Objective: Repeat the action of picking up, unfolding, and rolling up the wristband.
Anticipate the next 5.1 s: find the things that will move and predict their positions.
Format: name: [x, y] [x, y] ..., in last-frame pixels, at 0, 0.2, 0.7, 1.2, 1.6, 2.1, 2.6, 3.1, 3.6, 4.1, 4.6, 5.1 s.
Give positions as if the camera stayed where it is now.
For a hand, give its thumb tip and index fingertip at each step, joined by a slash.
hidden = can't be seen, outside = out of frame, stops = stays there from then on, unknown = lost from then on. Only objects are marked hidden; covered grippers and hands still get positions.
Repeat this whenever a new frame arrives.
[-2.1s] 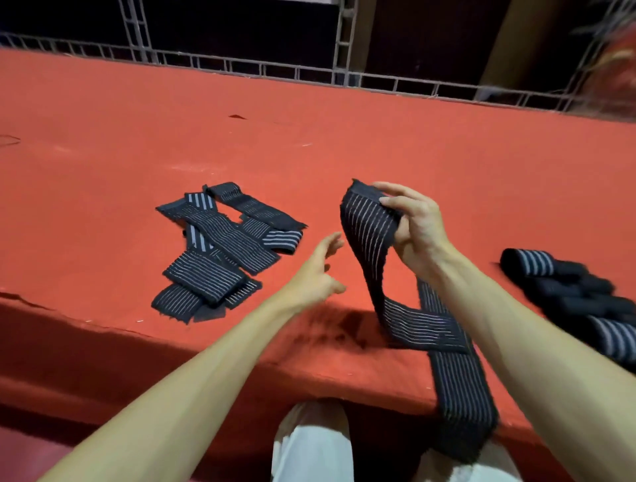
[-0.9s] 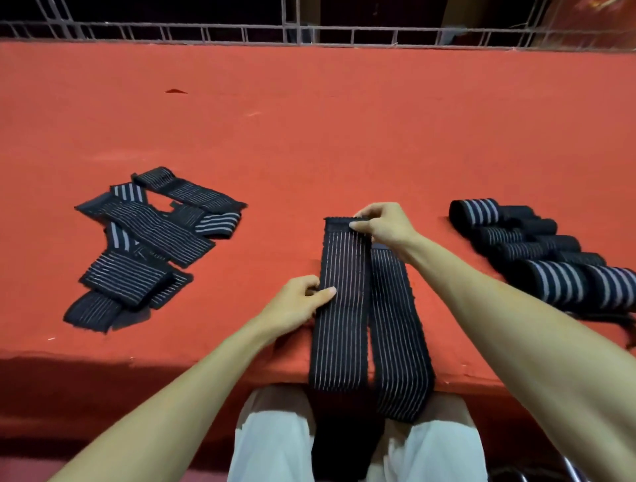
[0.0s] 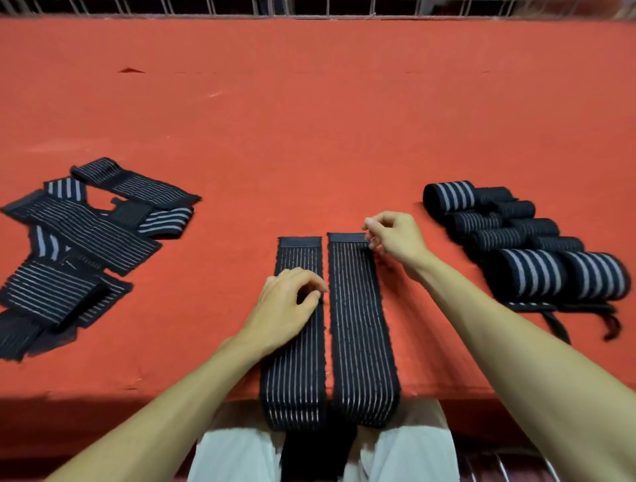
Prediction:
black thin-striped elastic band: [360, 328] [359, 327] [357, 324] [368, 315] [326, 375] [284, 376] [297, 327] [301, 328] [298, 324] [293, 363] [295, 371] [303, 336]
black thin-striped elastic band: [296, 343] [296, 343] [296, 343] [296, 343] [296, 343] [296, 343] [285, 321] [291, 316] [287, 314] [266, 411] [281, 403] [295, 335]
left hand: [318, 291]/[328, 291] [337, 287]/[344, 288] [349, 287]/[341, 283] [363, 303]/[361, 307] [323, 346]/[337, 334] [268, 269]/[268, 262] [282, 237]/[282, 237] [281, 235]/[281, 230] [293, 237]/[290, 235] [297, 240]/[300, 248] [296, 246]/[301, 247] [294, 252]/[304, 246]
right hand: [366, 220]/[364, 232] [383, 245]/[381, 249] [362, 238]/[366, 238] [388, 200]/[407, 209] [346, 223]/[349, 224] [309, 274]/[309, 271] [311, 238]/[312, 238] [308, 240]/[311, 233] [312, 240]/[313, 237] [323, 242]/[324, 238] [322, 233]/[324, 254] [310, 245]/[307, 250]

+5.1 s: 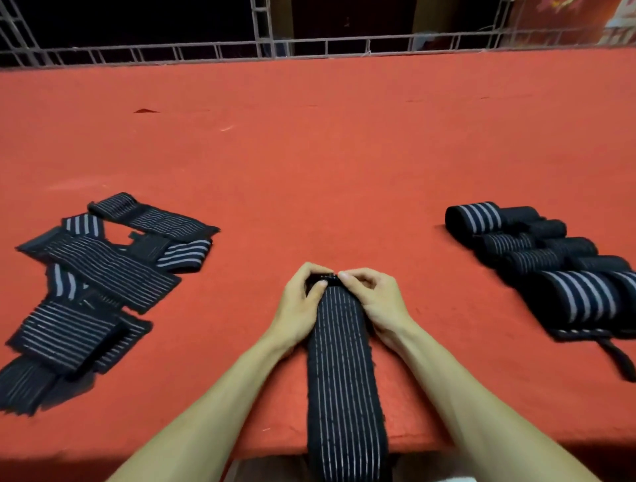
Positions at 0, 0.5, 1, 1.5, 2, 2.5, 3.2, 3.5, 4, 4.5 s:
black thin-striped elastic band: [343, 378] [343, 371] [342, 373] [345, 364] [342, 360] [344, 358] [344, 352] [346, 346] [345, 344] [341, 330]
black thin-striped elastic band: [343, 380] [344, 373] [343, 376] [346, 367] [342, 363] [344, 360] [344, 355] [346, 349] [345, 347] [341, 333]
left hand: [323, 283]/[335, 276] [334, 280]/[334, 275] [319, 289]/[330, 283] [340, 281]/[337, 274] [325, 283]/[328, 274] [335, 289]/[339, 271] [331, 289]/[332, 277] [335, 292]/[337, 274] [333, 284]/[331, 275] [328, 295]/[332, 278]
right hand: [340, 275]/[337, 280] [347, 285]/[350, 279] [342, 275]/[335, 283] [345, 288]/[349, 278] [342, 273]/[335, 281] [342, 284]/[339, 278] [347, 271]/[336, 285] [342, 284]/[344, 277] [337, 294]/[350, 252] [343, 273]/[338, 276]

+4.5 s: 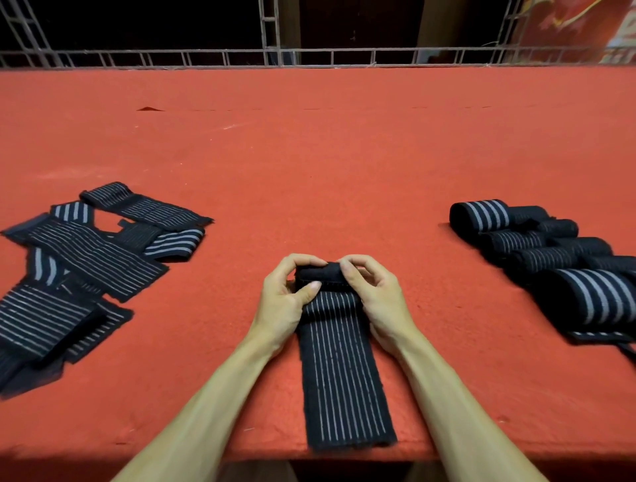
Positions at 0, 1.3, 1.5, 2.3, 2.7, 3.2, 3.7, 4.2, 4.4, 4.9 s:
black thin-striped elastic band: [336, 323] [334, 304] [333, 300] [333, 287] [341, 280] [334, 274] [483, 296] [531, 302] [522, 306] [522, 306]
black thin-striped elastic band: [336, 325] [334, 304] [333, 300] [333, 287] [341, 280] [334, 274] [483, 296] [531, 302] [522, 306] [522, 306]
left hand: [323, 286]/[328, 267] [320, 288]/[331, 270] [329, 268]/[328, 251] [330, 299]/[329, 279] [339, 275]/[330, 264] [330, 283]/[321, 253] [462, 314]/[450, 284] [514, 322]/[501, 288] [480, 317]/[461, 274] [200, 293]/[209, 281]
right hand: [339, 263]/[334, 266] [338, 273]/[340, 262] [338, 289]/[343, 258] [343, 260]/[340, 262] [356, 283]/[357, 264] [348, 265]/[347, 262] [528, 247]/[519, 253] [558, 243]/[549, 237] [526, 237]/[518, 234] [276, 269]/[276, 267]

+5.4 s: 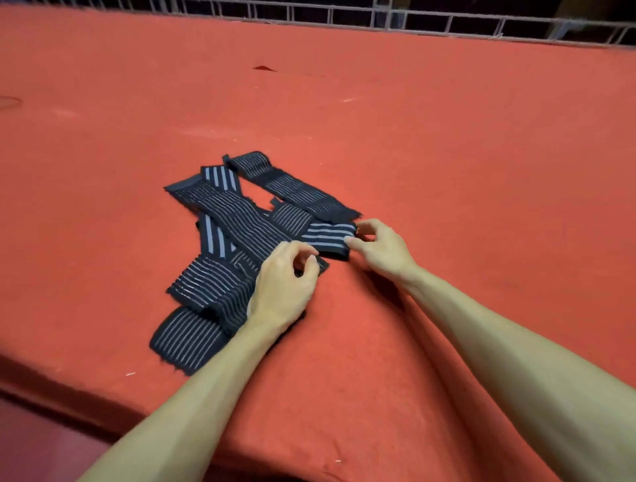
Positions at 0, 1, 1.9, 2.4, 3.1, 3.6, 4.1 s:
black wrist wrap with wide grey stripes: [328, 238] [466, 280] [497, 347] [600, 401] outside [547, 363] [470, 354]
left hand: [312, 257]/[318, 254] [444, 323]/[442, 275] [374, 283]/[341, 270] [464, 255]/[468, 251] outside [551, 320]/[543, 306] [470, 311]/[448, 298]
right hand: [345, 240]/[354, 229] [489, 250]/[538, 265] [474, 337]/[468, 313] [452, 320]/[469, 248] outside [577, 230]/[570, 199] [473, 259]/[466, 246]

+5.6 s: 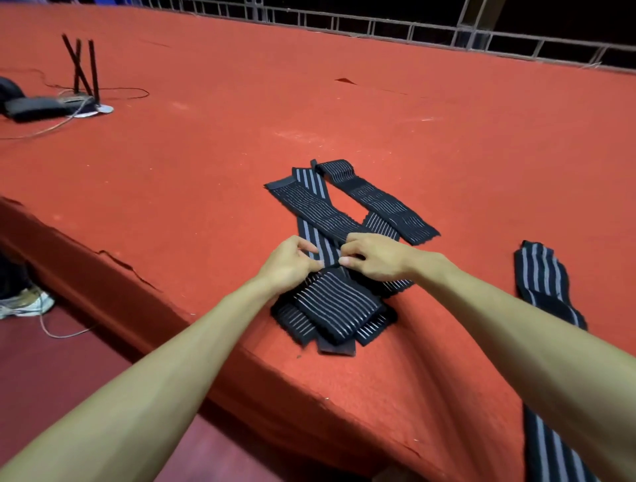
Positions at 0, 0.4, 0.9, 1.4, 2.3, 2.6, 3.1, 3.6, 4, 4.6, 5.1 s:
black wrist wrap with wide grey stripes: [318, 238] [323, 241] [340, 210] [351, 232] [406, 198] [459, 158] [573, 260] [626, 289] outside [630, 399] [589, 409]
folded black thin-striped band: [338, 301] [338, 301] [402, 267] [414, 332] stops
left hand: [322, 262]/[316, 251] [334, 248]/[319, 255] [340, 204]/[335, 207] [343, 219]/[337, 229] [390, 157]/[398, 173] [452, 227]/[431, 165] [576, 287]/[531, 296] [615, 314]/[602, 310] outside outside outside/[621, 380]
right hand: [339, 261]/[351, 268] [355, 268]/[361, 274] [430, 261]/[438, 264] [414, 311]/[413, 301] [460, 206]/[456, 189] [630, 154]/[621, 112] outside outside outside outside outside

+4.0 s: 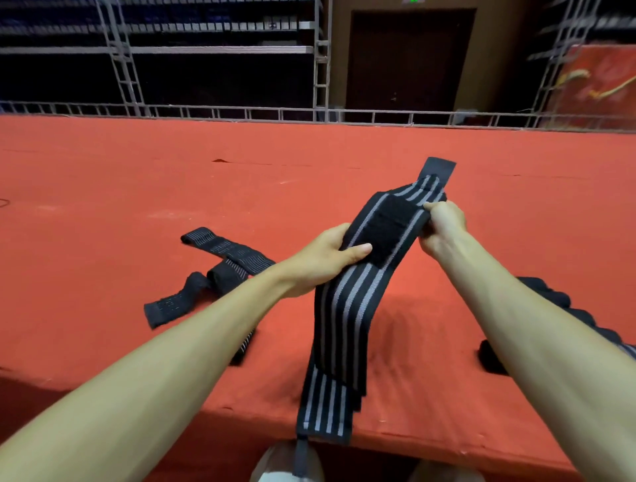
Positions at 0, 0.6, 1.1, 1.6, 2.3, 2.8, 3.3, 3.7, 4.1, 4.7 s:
black wrist wrap with wide grey stripes: [326, 398] [326, 398] [326, 398] [326, 398] [335, 346] [335, 339] [335, 336] [335, 336] [335, 337] [335, 327]
black wrist wrap with wide grey stripes: [360, 273] [391, 331] [387, 350] [389, 346] [383, 344] [390, 352] stops
left hand: [368, 246]/[373, 238] [393, 304]/[395, 305] [379, 314]/[371, 319] [308, 349]/[300, 360] [323, 386]/[309, 364] [333, 288]/[336, 291] [332, 256]/[323, 255] [335, 260]/[338, 255] [332, 264]/[340, 256] [341, 257]/[345, 254]
right hand: [421, 211]/[426, 197] [406, 263]/[405, 246] [393, 287]/[396, 278] [400, 365]/[418, 372] [398, 372]/[415, 381] [390, 283]/[390, 291] [355, 263]/[353, 261] [356, 251]/[353, 259] [351, 272]/[351, 264] [365, 238]/[367, 240]

